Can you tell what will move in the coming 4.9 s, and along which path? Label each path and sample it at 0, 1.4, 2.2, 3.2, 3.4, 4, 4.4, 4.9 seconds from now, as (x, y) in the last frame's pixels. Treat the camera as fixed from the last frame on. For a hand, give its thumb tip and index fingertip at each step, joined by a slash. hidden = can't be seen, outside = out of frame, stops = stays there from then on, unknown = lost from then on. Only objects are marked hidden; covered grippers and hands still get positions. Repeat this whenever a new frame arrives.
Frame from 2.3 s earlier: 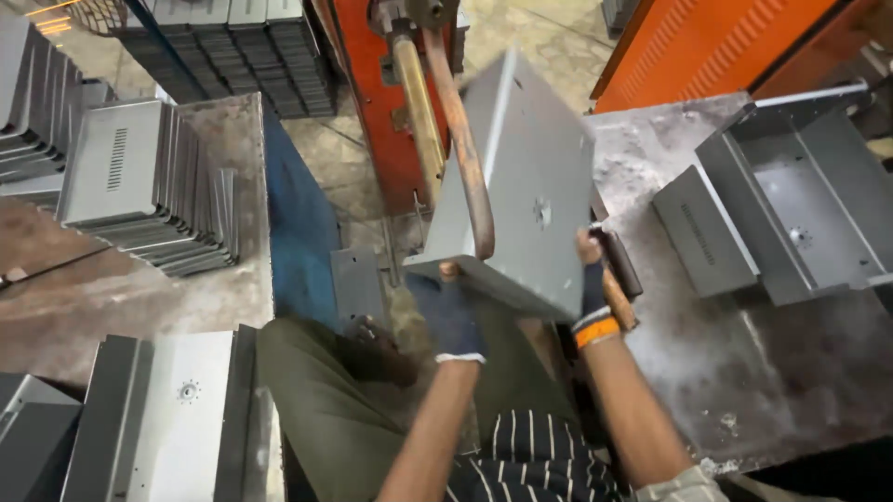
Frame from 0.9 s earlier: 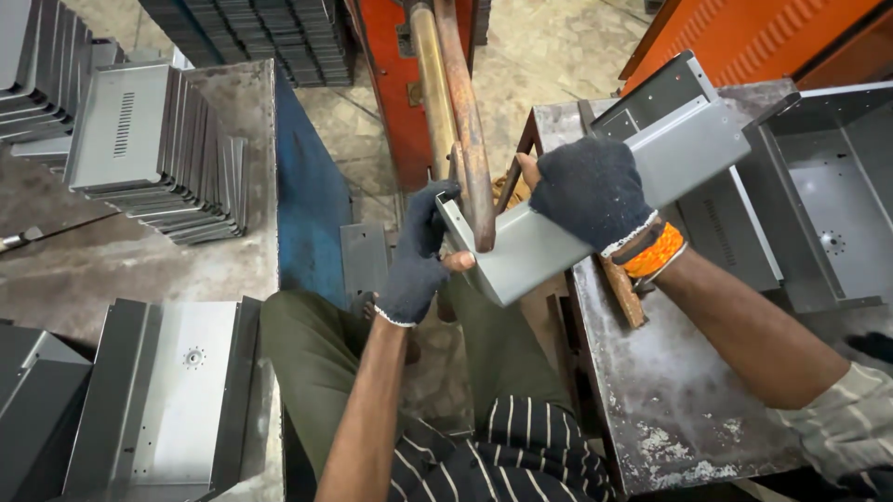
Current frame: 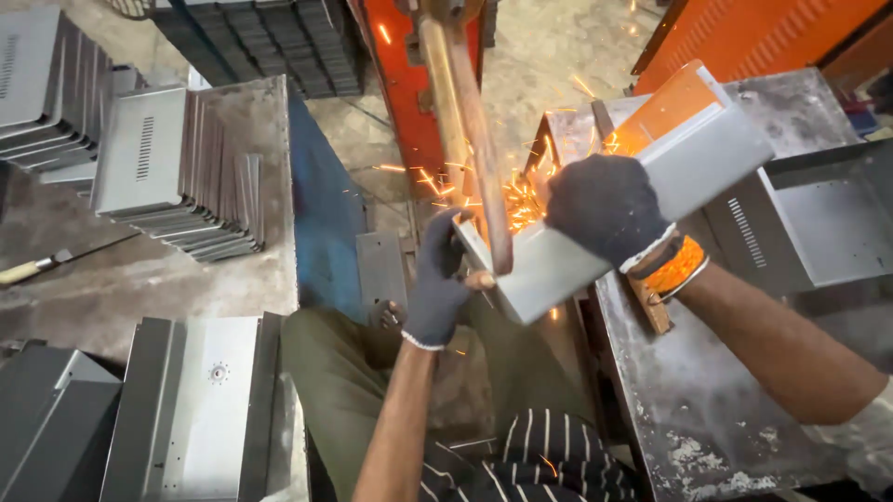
grey sheet-metal enclosure with vented ends: (614, 195) (599, 267) (498, 331) (350, 208) (352, 209) stops
left hand: (493, 271)/(462, 205) (394, 266)/(405, 241) (421, 279)/(410, 323) (445, 180)/(416, 200) stops
right hand: (544, 193)/(569, 198) (535, 235)/(566, 252) (641, 271)/(612, 266) (509, 262)/(513, 199) (511, 262)/(515, 196) (508, 265)/(514, 209) (510, 259)/(513, 197) (513, 258)/(517, 198)

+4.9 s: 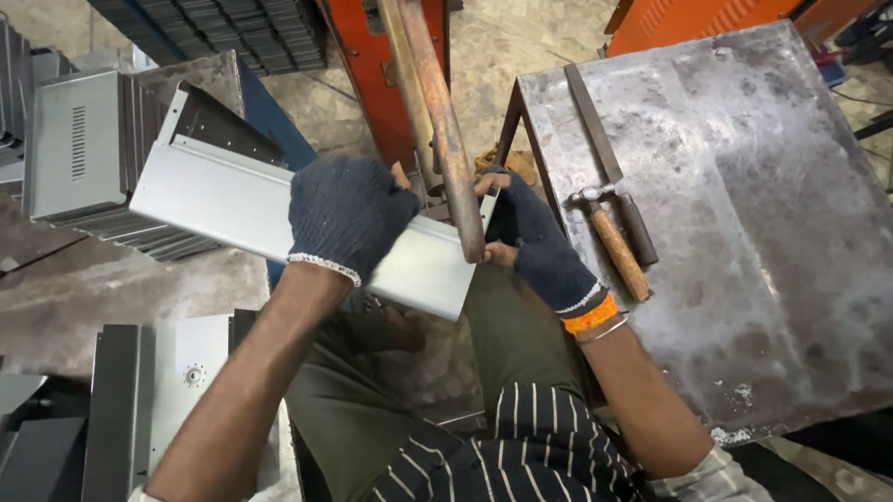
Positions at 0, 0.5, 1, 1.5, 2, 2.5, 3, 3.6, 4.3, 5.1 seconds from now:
grey sheet-metal enclosure with vented ends: (307, 212) (305, 211) (307, 217) (307, 217) (307, 218) (313, 220) (325, 181) (338, 168) (346, 304) (696, 152)
left hand: (405, 173)/(378, 201) (405, 173)/(377, 201) (405, 177)/(380, 205) (408, 176)/(383, 202) (410, 177)/(382, 205) (414, 186)/(390, 200) (419, 165)/(394, 173) (437, 154)/(411, 158) (449, 278)/(420, 303) (727, 332)/(731, 297)
right hand: (477, 257)/(480, 191) (481, 255)/(482, 190) (474, 257)/(479, 192) (476, 258)/(481, 193) (479, 257)/(480, 195) (502, 235)/(477, 188) (588, 146)/(491, 167) (588, 162)/(497, 180) (574, 305)/(526, 233) outside

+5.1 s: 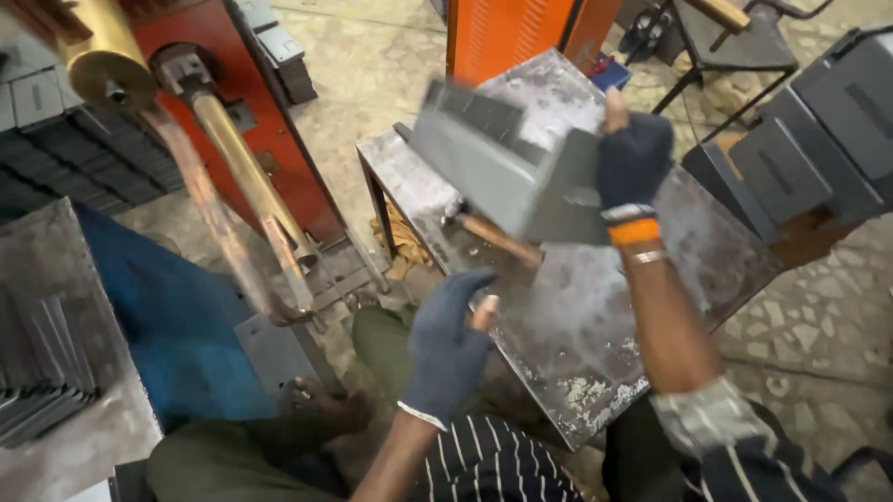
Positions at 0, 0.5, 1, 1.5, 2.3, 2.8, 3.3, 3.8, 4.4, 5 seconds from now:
grey sheet-metal enclosure with vented ends: (513, 165) (573, 115) (464, 214) stops
grey sheet-metal chassis with punched holes: outside outside outside outside outside outside outside (141, 408) outside (332, 184)
grey vented end panel: outside outside outside outside outside outside outside outside outside (214, 386)
ball-peen hammer with wooden handle: (491, 233) (491, 233) (477, 227) (464, 266) (320, 361) stops
left hand: (493, 308)/(489, 278) (445, 309)/(446, 315) (452, 313)/(450, 324) (447, 335)/(447, 347) (316, 367)/(315, 371) outside outside outside outside (191, 420)/(226, 396)
right hand: (607, 92)/(597, 141) (516, 156)/(536, 155) (473, 241)/(480, 210) (461, 270)/(471, 250) (362, 296)/(370, 275) (118, 494)/(113, 473) outside/(20, 491) (195, 461)/(227, 375) outside/(73, 324) (422, 219)/(409, 153)

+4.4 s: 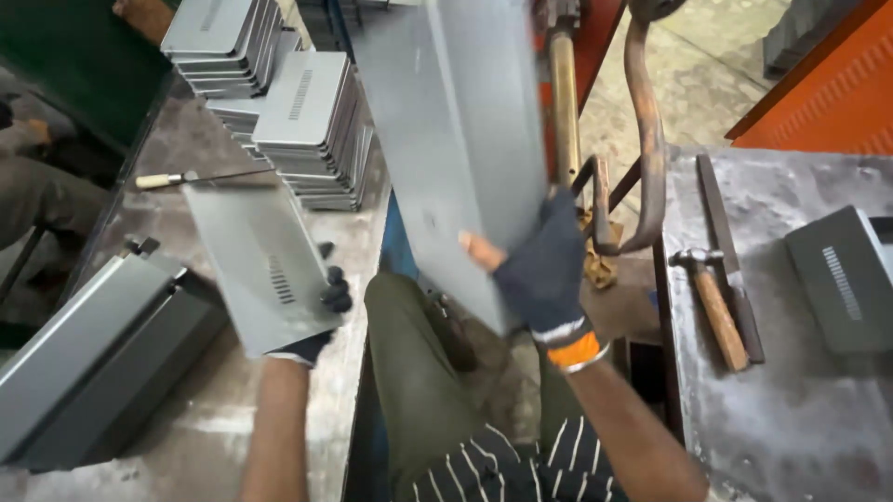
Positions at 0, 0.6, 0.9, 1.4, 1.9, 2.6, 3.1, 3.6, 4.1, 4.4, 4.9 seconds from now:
grey sheet-metal chassis with punched holes: (453, 146) outside outside (752, 229) (705, 229) (704, 232) (703, 234) (718, 237) (713, 227) (717, 193) (740, 169)
grey vented end panel: (262, 268) (485, 283) (486, 295) (473, 307) (482, 312) (490, 326) (553, 307) (558, 299) (561, 289) (559, 250) (573, 213)
left hand: (282, 267)/(319, 248) (473, 293)/(505, 295) (492, 302)/(516, 308) (483, 314)/(505, 308) (492, 321)/(511, 320) (506, 315)/(520, 333) (520, 273)/(554, 293) (529, 268)/(570, 265) (593, 339)/(544, 280) (625, 345)/(537, 251) (627, 313)/(554, 213)
right hand: (467, 239)/(548, 184) outside outside (812, 314)/(770, 261) (700, 327)/(680, 306) (685, 336)/(670, 316) (680, 350)/(676, 321) (684, 332)/(670, 314) (688, 313)/(676, 294) (682, 270)/(666, 251) (689, 252)/(670, 238)

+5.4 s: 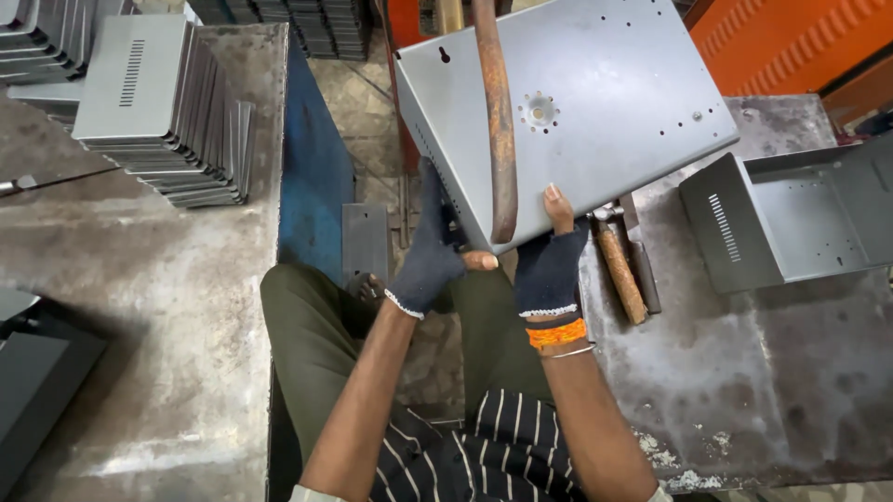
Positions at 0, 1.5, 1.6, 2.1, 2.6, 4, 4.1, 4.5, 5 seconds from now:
grey sheet-metal chassis with punched holes: (565, 112) (548, 164) (558, 163) (572, 143) (582, 142) (570, 122) (571, 117) (569, 126) (543, 129)
grey vented end panel: (435, 167) (515, 286) (531, 288) (551, 278) (553, 276) (562, 260) (567, 257) (575, 262) (528, 267)
left hand: (495, 266)/(426, 160) (422, 246)/(437, 207) (437, 248)/(456, 217) (453, 243)/(464, 219) (458, 234)/(469, 220) (469, 244)/(467, 211) (486, 255)/(471, 207) (496, 271)/(468, 222) (448, 257)/(402, 203)
right hand: (554, 195)/(540, 177) (632, 225)/(607, 220) (643, 219)/(619, 217) (657, 214)/(631, 217) (659, 219)/(637, 225) (664, 173)/(625, 162) (663, 168)/(624, 157) (651, 185)/(617, 173) (614, 207)/(591, 190)

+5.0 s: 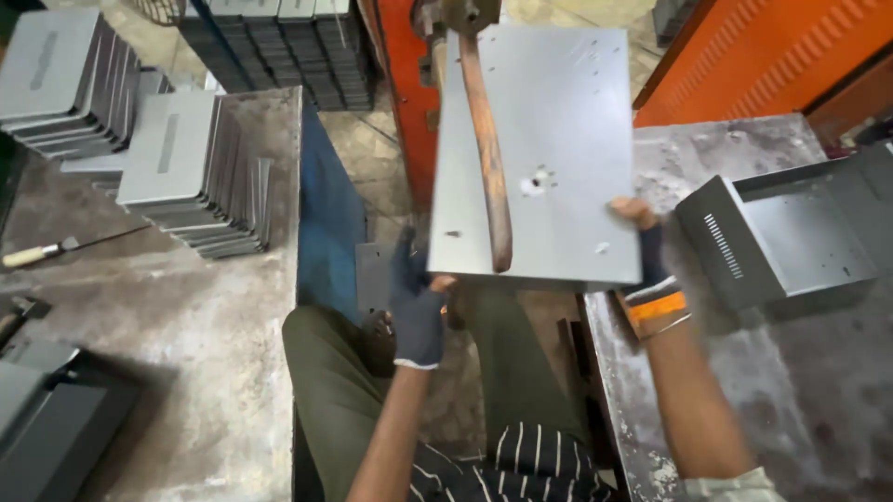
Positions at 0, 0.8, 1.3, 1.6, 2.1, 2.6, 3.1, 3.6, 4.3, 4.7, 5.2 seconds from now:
grey sheet-metal chassis with punched holes: (534, 156) (465, 150) (478, 136) (518, 196) (505, 230) (498, 246) (498, 259) (499, 239) (478, 199) (476, 192) (474, 189)
grey vented end panel: (533, 283) (447, 275) (452, 260) (473, 284) (449, 322) (446, 333) (449, 342) (454, 327) (431, 295) stops
ball-peen hammer with wooden handle: (631, 310) (631, 310) (631, 310) (631, 310) (638, 309) (635, 397) outside outside outside outside outside
left hand: (456, 279)/(411, 232) (366, 249)/(358, 237) (389, 245)/(371, 234) (452, 270)/(407, 241) (445, 317)/(420, 282) (446, 314)/(418, 288) (447, 317)/(425, 301) (403, 305)/(423, 305) (378, 297)/(429, 248) (469, 299)/(435, 282) (390, 306)/(431, 266)
right hand: (608, 222)/(587, 208) (537, 203)/(525, 201) (555, 194)/(534, 189) (568, 229)/(541, 226) (570, 264)/(584, 248) (581, 302)/(591, 301) (551, 366)/(555, 354) (562, 362)/(564, 335) (592, 378)/(601, 342) (602, 405)/(616, 376) (605, 392)/(614, 368)

